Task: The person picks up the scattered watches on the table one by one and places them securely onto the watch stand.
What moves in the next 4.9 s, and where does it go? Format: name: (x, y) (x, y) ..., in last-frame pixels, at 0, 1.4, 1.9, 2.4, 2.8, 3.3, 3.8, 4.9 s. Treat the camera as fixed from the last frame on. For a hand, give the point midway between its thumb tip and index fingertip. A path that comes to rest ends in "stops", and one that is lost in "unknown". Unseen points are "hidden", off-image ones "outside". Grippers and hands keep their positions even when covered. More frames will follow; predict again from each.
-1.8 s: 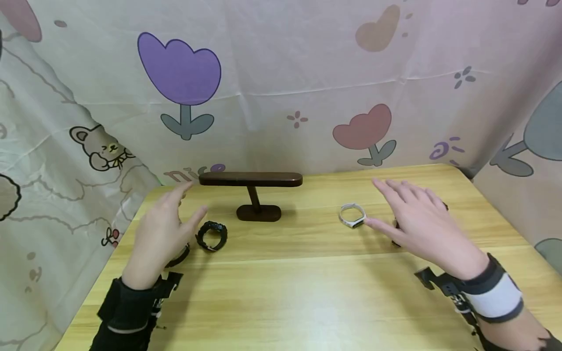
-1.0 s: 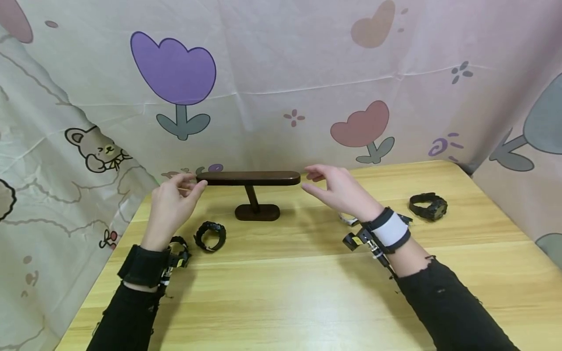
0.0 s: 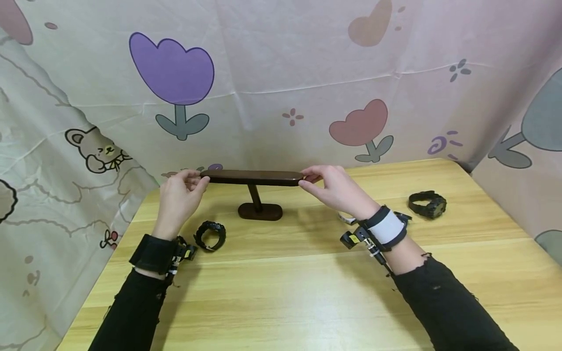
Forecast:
dark wooden T-shaped watch stand: (252, 179) (277, 182) (279, 187) (280, 188) (281, 188) stops
left hand: (204, 177) (241, 165) (254, 167) (267, 171) (272, 177) (277, 181) (264, 184) (273, 220)
right hand: (303, 180) (330, 200) (318, 218) (304, 230) (293, 238) (282, 239) (306, 187) (310, 154)

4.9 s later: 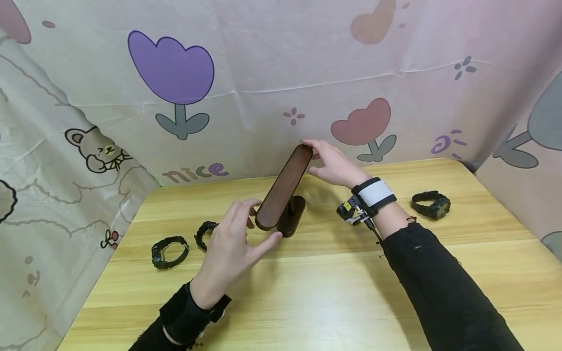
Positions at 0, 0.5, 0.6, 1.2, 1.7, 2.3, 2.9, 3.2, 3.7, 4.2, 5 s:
dark wooden T-shaped watch stand: (285, 188) (287, 188) (287, 188) (290, 187) (293, 186) (295, 184) (295, 186) (296, 187) (295, 194) stops
left hand: (274, 221) (270, 219) (270, 219) (262, 212) (257, 205) (249, 194) (247, 189) (247, 191) (246, 197) stops
right hand: (311, 154) (315, 154) (317, 154) (327, 156) (338, 162) (348, 171) (352, 185) (353, 187) (354, 191) stops

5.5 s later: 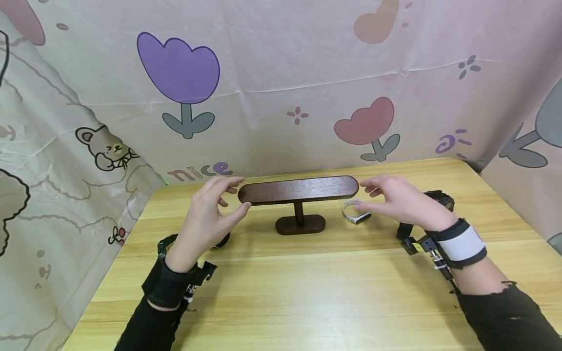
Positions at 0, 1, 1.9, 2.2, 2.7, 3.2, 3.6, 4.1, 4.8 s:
white-strap fitness band: (357, 213) (356, 211) (356, 209) (356, 209) (360, 202) (367, 194) (371, 191) (372, 187) (372, 182)
left hand: (249, 194) (294, 237) (306, 251) (306, 252) (306, 252) (305, 252) (306, 252) (302, 248) (296, 243)
right hand: (363, 195) (364, 220) (364, 221) (364, 219) (367, 202) (372, 195) (374, 192) (371, 187) (375, 183)

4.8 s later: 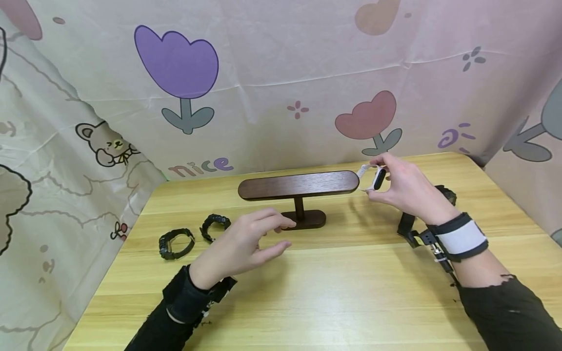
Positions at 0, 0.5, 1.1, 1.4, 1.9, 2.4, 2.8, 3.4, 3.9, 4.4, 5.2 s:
white-strap fitness band: (373, 177) (372, 176) (373, 175) (374, 174) (376, 173) (375, 172) (373, 174) (365, 178) (361, 179) (353, 180) (335, 182)
left hand: (295, 239) (289, 233) (277, 223) (268, 215) (252, 198) (247, 194) stops
right hand: (376, 178) (374, 177) (375, 175) (376, 175) (379, 173) (379, 174) (377, 176) (369, 181) (367, 181) (357, 183) (340, 186)

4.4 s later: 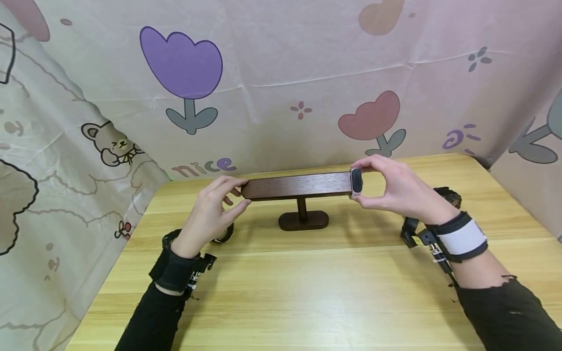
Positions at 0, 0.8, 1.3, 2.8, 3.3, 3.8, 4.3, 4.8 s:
white-strap fitness band: (357, 181) (338, 183) (327, 185) (307, 187) stops
right hand: (361, 184) (343, 187) (331, 188) (311, 190) (311, 190) (311, 189) (322, 187) (339, 185)

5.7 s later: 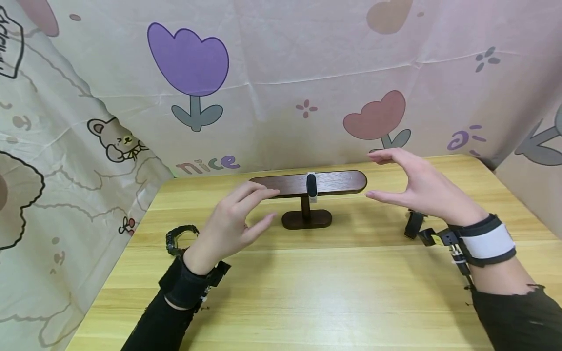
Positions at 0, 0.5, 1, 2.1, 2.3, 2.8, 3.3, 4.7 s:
chunky black digital watch: (446, 202) (446, 202) (446, 202) (446, 202) (449, 202) (448, 201) (449, 196) (447, 177)
left hand: (280, 205) (296, 219) (313, 239) (333, 269) (332, 268) (329, 271) stops
right hand: (375, 177) (399, 174) (422, 172) (460, 194) (460, 199) (459, 204) (459, 198) (451, 178)

